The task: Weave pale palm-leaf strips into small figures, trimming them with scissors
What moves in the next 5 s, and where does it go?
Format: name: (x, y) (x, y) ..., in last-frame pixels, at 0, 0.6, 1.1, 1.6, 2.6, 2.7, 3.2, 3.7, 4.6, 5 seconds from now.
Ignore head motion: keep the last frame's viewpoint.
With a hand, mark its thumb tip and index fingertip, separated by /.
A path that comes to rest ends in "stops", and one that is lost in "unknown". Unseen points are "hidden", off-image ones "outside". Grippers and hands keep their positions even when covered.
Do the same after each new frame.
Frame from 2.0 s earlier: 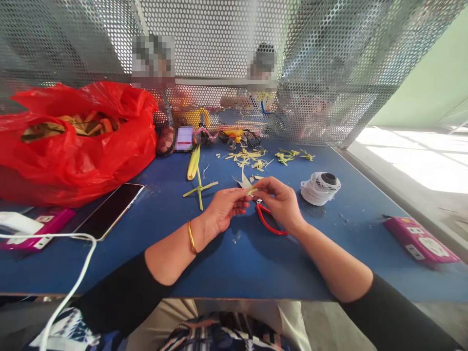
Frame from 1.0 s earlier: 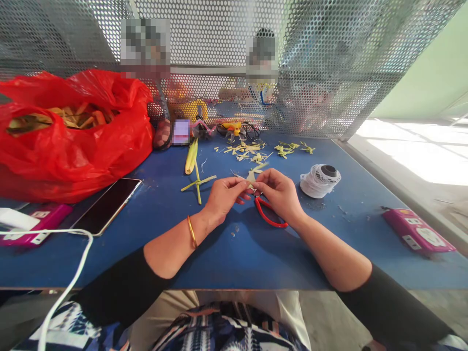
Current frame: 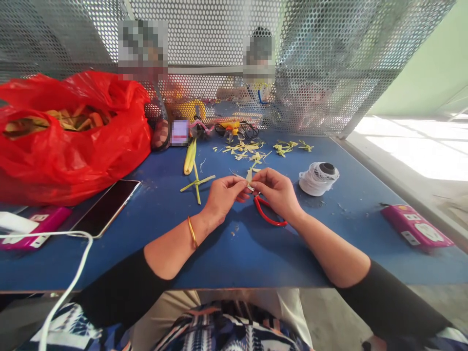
scissors with red and yellow handles: (263, 203) (263, 203) (263, 203) (263, 203) (263, 203) (263, 203) (267, 197) (262, 209) (265, 212) (274, 204)
small folded pale palm-leaf piece: (249, 180) (247, 182) (248, 184) (251, 184) (247, 178) (241, 177) (236, 171) (230, 169) (242, 176) (240, 177)
left hand: (251, 182)/(250, 186) (250, 183)/(247, 185) (251, 176)/(248, 183) (253, 181)/(248, 185) (243, 180)/(240, 181) (239, 178)/(236, 179) (235, 172)/(232, 175) (230, 169)/(229, 173) (241, 178)/(239, 179) (244, 175)/(240, 176)
right hand: (250, 184)/(254, 184) (248, 186)/(250, 188) (248, 184)/(253, 186) (245, 185)/(251, 189) (263, 180)/(263, 180) (268, 196)/(268, 191) (268, 207)/(263, 190) (259, 225)/(262, 201) (256, 217)/(255, 202) (264, 213)/(265, 193)

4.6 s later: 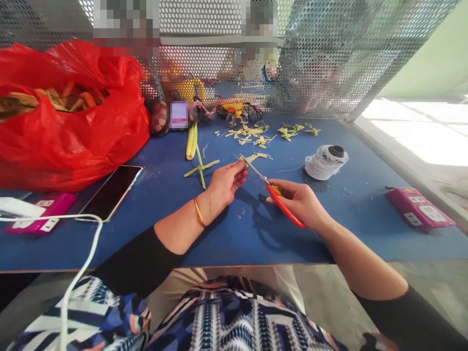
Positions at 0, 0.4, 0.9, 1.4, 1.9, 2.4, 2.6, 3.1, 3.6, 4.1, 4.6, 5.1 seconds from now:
scissors with red and yellow handles: (276, 194) (286, 186) (286, 191) (288, 192) (292, 185) (266, 200) (269, 204) (273, 203) stops
small folded pale palm-leaf piece: (248, 160) (246, 161) (249, 166) (248, 169) (246, 160) (238, 149) (241, 153) (250, 166) (254, 172) (255, 172) (258, 172) (245, 163)
length of white thread: hidden hidden hidden hidden hidden hidden hidden hidden hidden (275, 177) (272, 178) (268, 170)
left hand: (247, 162)/(245, 163) (250, 158)/(246, 160) (255, 166)/(250, 166) (253, 168)/(250, 167) (252, 160)/(249, 159) (239, 150)/(237, 149) (244, 153)/(242, 152) (251, 167)/(251, 163) (255, 171)/(257, 168) (255, 172)/(259, 170) (258, 172)/(261, 167) (245, 164)/(248, 160)
right hand: (263, 201)/(261, 186) (272, 197)/(272, 177) (274, 204)/(272, 182) (276, 203)/(269, 184) (277, 193)/(274, 177) (273, 205)/(270, 198) (275, 201)/(273, 201) (294, 170)/(288, 172) (287, 166)/(282, 165) (259, 195)/(255, 199) (248, 210)/(249, 214) (309, 160)/(316, 153)

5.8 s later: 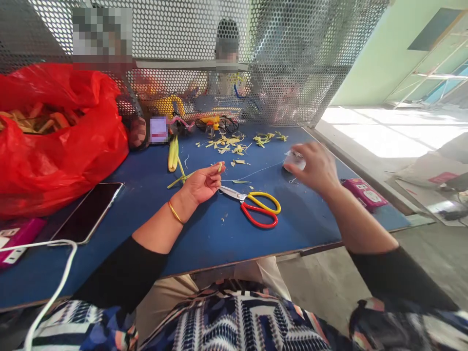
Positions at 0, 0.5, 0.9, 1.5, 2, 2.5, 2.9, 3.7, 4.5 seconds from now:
scissors with red and yellow handles: (251, 204) (271, 212) (284, 203) (276, 191) (270, 191) (277, 190) stops
small folded pale palm-leaf piece: (220, 167) (219, 166) (220, 167) (222, 168) (223, 168) (220, 163) (226, 164) (221, 177) (240, 154)
length of white thread: (246, 175) (244, 178) (242, 180) (240, 180) (236, 179) (224, 179) (222, 171) (217, 168) (236, 174)
left hand: (221, 167)/(222, 163) (221, 166)/(221, 163) (222, 167)/(222, 163) (224, 168)/(224, 165) (224, 168)/(223, 164) (224, 165)/(221, 162) (222, 164)/(222, 166) (212, 156)/(212, 165) (201, 174)/(195, 178)
right hand: (285, 166)/(285, 153) (283, 226)/(267, 200) (279, 201)/(284, 210) (260, 183)/(268, 198) (269, 186)/(273, 185) (212, 165)/(223, 165) (221, 166)/(228, 169) (218, 180)/(224, 180) (238, 153)/(244, 157)

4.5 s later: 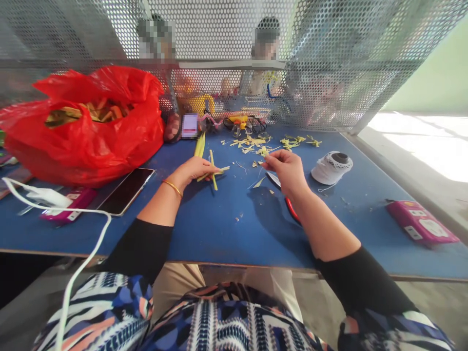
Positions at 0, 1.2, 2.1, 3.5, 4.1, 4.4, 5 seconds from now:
small folded pale palm-leaf piece: (265, 156) (251, 164) hidden hidden hidden hidden hidden
green palm-leaf cross figure: (213, 172) (245, 173) (245, 171) (244, 174) (248, 174) stops
length of white thread: (258, 176) (257, 184) (275, 165) (286, 168) (290, 168) stops
left hand: (223, 172)/(217, 175) (254, 180)/(252, 173) (246, 169)/(247, 170) (250, 177)/(249, 176) (251, 176)/(249, 176) (255, 174)/(252, 171) (253, 173)/(247, 171)
right hand: (263, 155)/(269, 160) (246, 173)/(255, 171) (283, 150)/(283, 147) (244, 175)/(251, 177) (249, 172)/(257, 175) (248, 169)/(258, 173) (251, 171)/(254, 161)

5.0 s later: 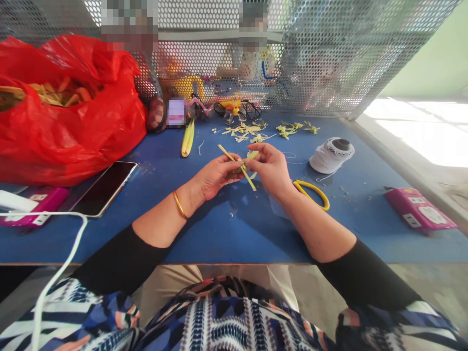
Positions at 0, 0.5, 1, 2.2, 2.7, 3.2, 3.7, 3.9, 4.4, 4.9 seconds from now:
green palm-leaf cross figure: (242, 165) (241, 167) (240, 166) (241, 169) (235, 167) (238, 166) (238, 166) (240, 168) (240, 168) (233, 161)
length of white thread: (290, 156) (292, 156) (293, 157) (288, 157) (290, 158) (288, 156) (289, 155) (289, 155) (291, 156) (275, 157)
left hand: (247, 164)/(240, 162) (246, 167)/(240, 164) (242, 165)/(241, 165) (248, 171)/(243, 170) (240, 165)/(238, 167) (242, 163)/(241, 169) (247, 169)/(239, 172) (250, 170)/(243, 173) (250, 169)/(242, 174) (240, 160)/(235, 163)
right hand: (245, 161)/(249, 150) (244, 163)/(247, 153) (244, 160)/(246, 150) (242, 167)/(248, 170) (242, 163)/(240, 167) (247, 162)/(245, 168) (244, 166)/(243, 168) (242, 167)/(246, 167) (244, 164)/(248, 164) (274, 172)/(284, 173)

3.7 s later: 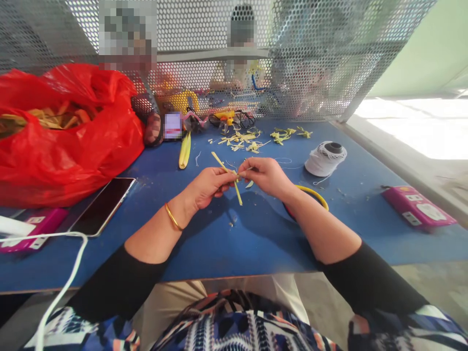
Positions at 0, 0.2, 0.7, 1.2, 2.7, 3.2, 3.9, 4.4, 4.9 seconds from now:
length of white thread: (284, 162) (284, 162) (286, 163) (271, 163) (246, 165) (245, 166) (242, 167) (241, 169) (240, 172)
left hand: (244, 178)/(237, 181) (247, 178)/(240, 182) (247, 177)/(239, 183) (236, 170)/(231, 172) (238, 167)/(239, 168) (241, 174)/(246, 173) (235, 169)/(237, 169) (245, 176)/(248, 177) (236, 167)/(233, 169)
right hand: (241, 174)/(240, 177) (239, 176)/(242, 176) (241, 173)/(244, 173) (271, 178)/(281, 179) (247, 166)/(254, 166) (244, 172)/(245, 172) (243, 165)/(247, 167) (242, 169)/(243, 168) (247, 173)/(248, 178)

